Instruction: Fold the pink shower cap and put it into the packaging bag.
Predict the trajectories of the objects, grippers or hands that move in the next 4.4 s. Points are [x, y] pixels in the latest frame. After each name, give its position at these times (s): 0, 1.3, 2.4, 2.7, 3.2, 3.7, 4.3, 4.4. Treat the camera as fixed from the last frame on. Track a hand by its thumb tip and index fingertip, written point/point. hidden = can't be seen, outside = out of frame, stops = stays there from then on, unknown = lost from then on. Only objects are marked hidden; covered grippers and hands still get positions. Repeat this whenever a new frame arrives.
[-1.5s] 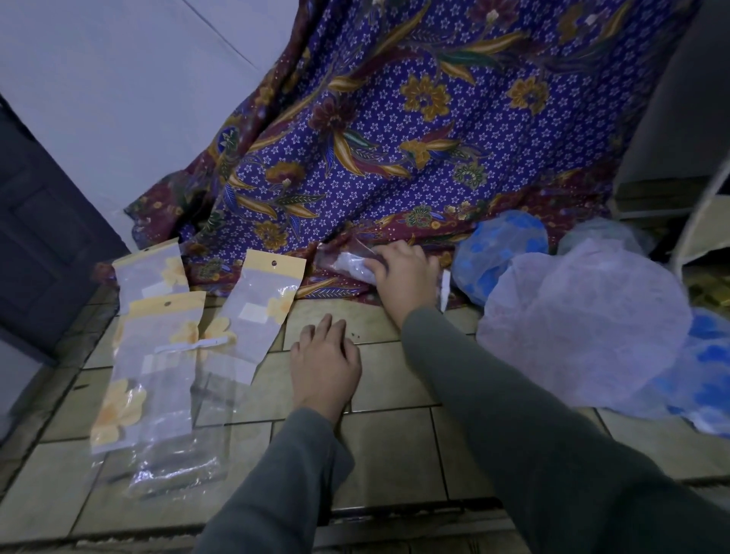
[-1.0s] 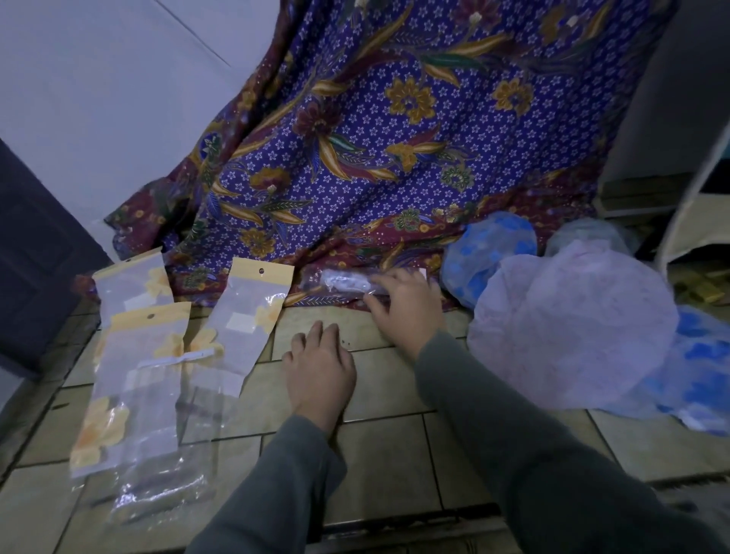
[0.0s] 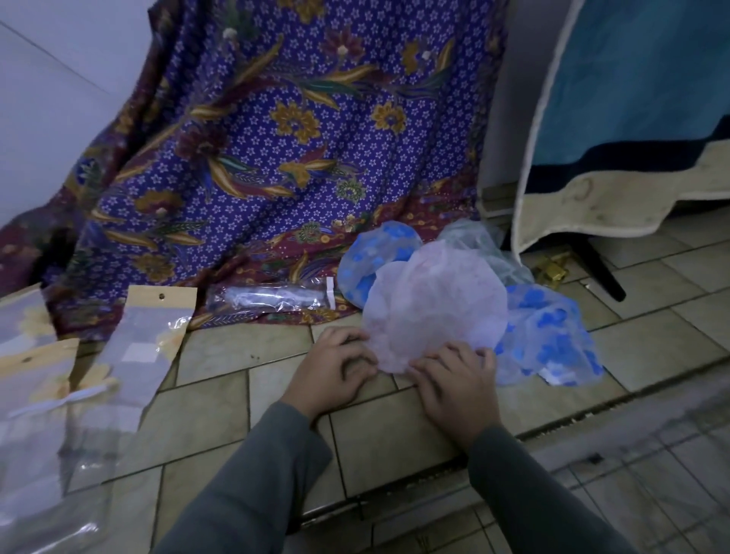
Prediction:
pink shower cap: [436, 305] [287, 384] [308, 376] [310, 368] [318, 400] [301, 384] [310, 413] [315, 410]
left hand: [378, 368]/[377, 361] [254, 315]/[250, 320] [287, 335]/[272, 318] [288, 348]/[287, 332] [268, 349]/[264, 356] [254, 315]/[250, 307] [258, 323]/[252, 339] [255, 315]/[237, 350]
right hand: [416, 364]/[418, 367] [336, 321]/[342, 331] [347, 319]/[353, 281] [314, 286]/[305, 278] [345, 303]/[337, 308] [299, 322]/[304, 305] [315, 304]/[324, 312] [327, 300]/[326, 312]

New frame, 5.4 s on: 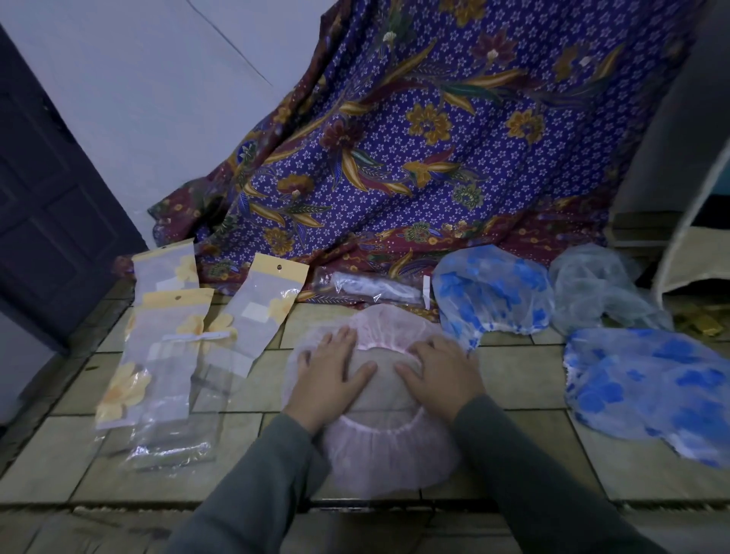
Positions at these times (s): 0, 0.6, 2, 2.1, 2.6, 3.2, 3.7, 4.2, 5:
pink shower cap: [384, 397] [383, 399] [363, 379] [363, 372] [363, 366] [381, 361] [383, 361] [383, 356] [378, 356]
left hand: [376, 361]/[355, 324] [376, 380]/[343, 321] [353, 395]/[345, 395] [352, 421]/[348, 393] [317, 388]/[311, 392] [344, 336]/[318, 314] [342, 339]/[320, 330] [336, 340]/[321, 323] [383, 373]/[375, 328]
right hand: [399, 358]/[409, 344] [391, 363]/[393, 322] [405, 421]/[403, 414] [414, 439]/[400, 409] [405, 356]/[410, 358] [426, 339]/[426, 338] [435, 337]/[444, 343] [431, 333]/[444, 334] [379, 351]/[379, 324]

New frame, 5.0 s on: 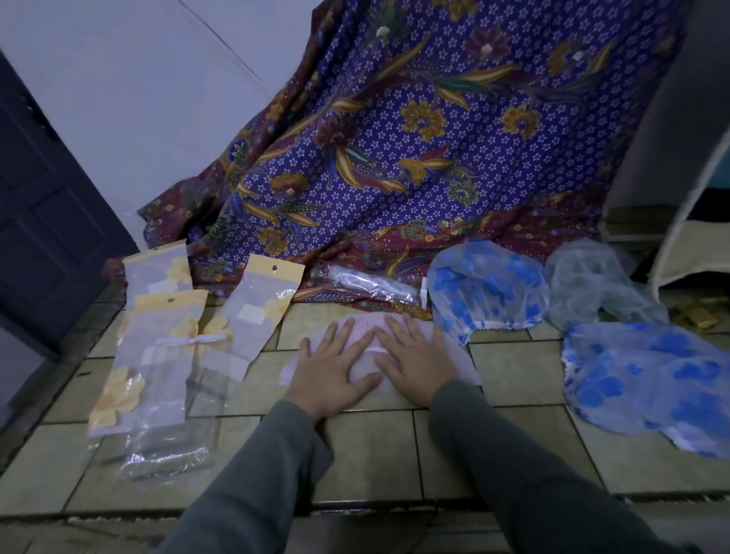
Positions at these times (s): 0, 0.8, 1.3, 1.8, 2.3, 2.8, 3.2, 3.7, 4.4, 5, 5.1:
pink shower cap: [376, 355] [372, 393] [365, 356] [369, 326] [363, 322] [363, 322] [367, 324] [365, 322] [365, 327] stops
left hand: [382, 372]/[372, 327] [328, 354]/[336, 357] [324, 347]/[335, 342] [376, 374]/[368, 367] [398, 404]/[387, 389] [391, 395]/[383, 393] [377, 389]/[375, 391] [375, 387]/[384, 383] [377, 397]/[380, 385] [370, 381]/[369, 390] [372, 378]/[369, 388]
right hand: [377, 350]/[377, 323] [423, 348]/[406, 325] [382, 296]/[373, 281] [386, 387]/[386, 372] [404, 390]/[407, 389] [402, 388]/[402, 379] [401, 370]/[408, 371] [398, 369]/[399, 368] [398, 391]/[398, 384] [402, 368]/[403, 370] [404, 366]/[404, 365]

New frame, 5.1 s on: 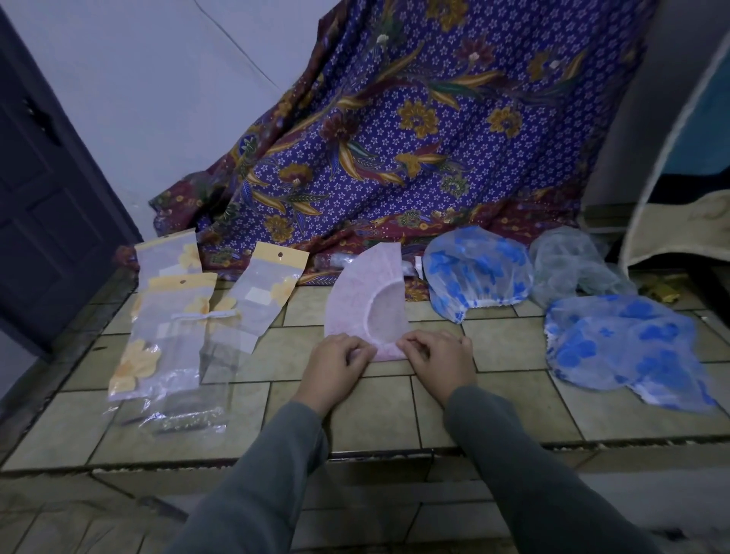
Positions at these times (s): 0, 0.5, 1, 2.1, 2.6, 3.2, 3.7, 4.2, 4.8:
pink shower cap: [368, 302] [366, 306] [368, 308] [374, 305] [374, 305] [379, 313] [383, 324] [387, 319] [388, 316]
left hand: [374, 346]/[370, 358] [373, 358]/[372, 351] [377, 368]/[368, 352] [362, 340]/[362, 339] [367, 347]/[365, 349] [370, 358]/[369, 358] [364, 351]/[359, 356] [364, 349]/[364, 342] [374, 354]/[368, 344]
right hand: [402, 337]/[402, 337] [403, 348]/[408, 351] [392, 363]/[396, 345] [395, 336]/[401, 342] [398, 340]/[400, 343] [404, 352]/[404, 354] [410, 349]/[408, 354] [404, 345]/[406, 344] [400, 354]/[404, 340]

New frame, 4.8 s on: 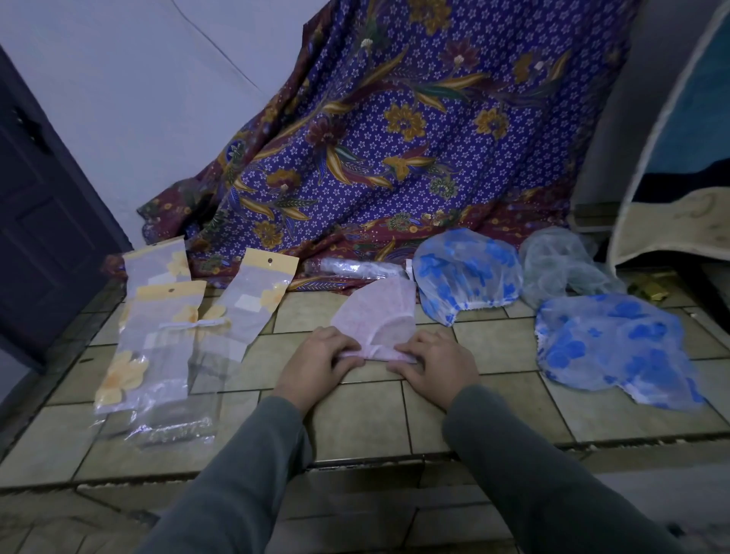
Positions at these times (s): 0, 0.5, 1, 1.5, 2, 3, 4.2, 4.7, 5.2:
pink shower cap: [378, 321] [375, 322] [375, 321] [381, 319] [384, 323] [386, 320] [391, 329] stops
left hand: [364, 360]/[358, 349] [362, 349]/[358, 356] [361, 339]/[350, 344] [368, 350]/[363, 343] [372, 351]/[369, 351] [369, 336]/[367, 330] [369, 340]/[365, 345] [361, 331]/[367, 329] [387, 353]/[375, 339]
right hand: [391, 358]/[394, 344] [401, 341]/[399, 345] [400, 331]/[403, 332] [401, 348]/[397, 347] [396, 351]/[398, 347] [401, 338]/[401, 336] [412, 339]/[413, 339] [413, 325]/[409, 329] [408, 336]/[408, 338]

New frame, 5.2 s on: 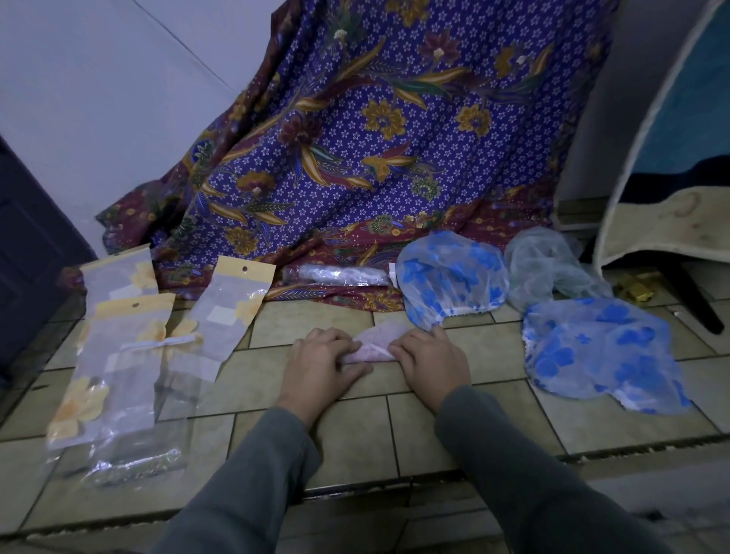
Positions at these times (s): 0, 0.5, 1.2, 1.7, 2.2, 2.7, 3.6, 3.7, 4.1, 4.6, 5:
pink shower cap: [375, 344] [371, 354] [373, 352] [373, 350] [368, 359] [363, 357] [289, 359] [298, 354] [365, 308] [362, 331] [292, 336]
empty clear packaging bag with white strip: [148, 396] [148, 396] [148, 396] [148, 396] [148, 396] [148, 396] [143, 410] [142, 402] [286, 352] [354, 361] [333, 360]
left hand: [371, 367]/[359, 352] [366, 367]/[356, 364] [360, 343]/[358, 339] [368, 363]/[358, 352] [366, 364]/[363, 346] [363, 354]/[359, 347] [187, 391]/[183, 380] [182, 388]/[181, 373] [313, 371]/[319, 346] [360, 349]/[333, 333] [289, 333]/[279, 342]
right hand: [393, 347]/[393, 349] [390, 359]/[390, 350] [386, 338]/[389, 336] [379, 368]/[385, 352] [376, 363]/[383, 358] [374, 360]/[375, 359] [317, 368]/[319, 367] [324, 364]/[325, 362] [385, 327]/[386, 324] [400, 341]/[395, 335] [322, 352]/[335, 307]

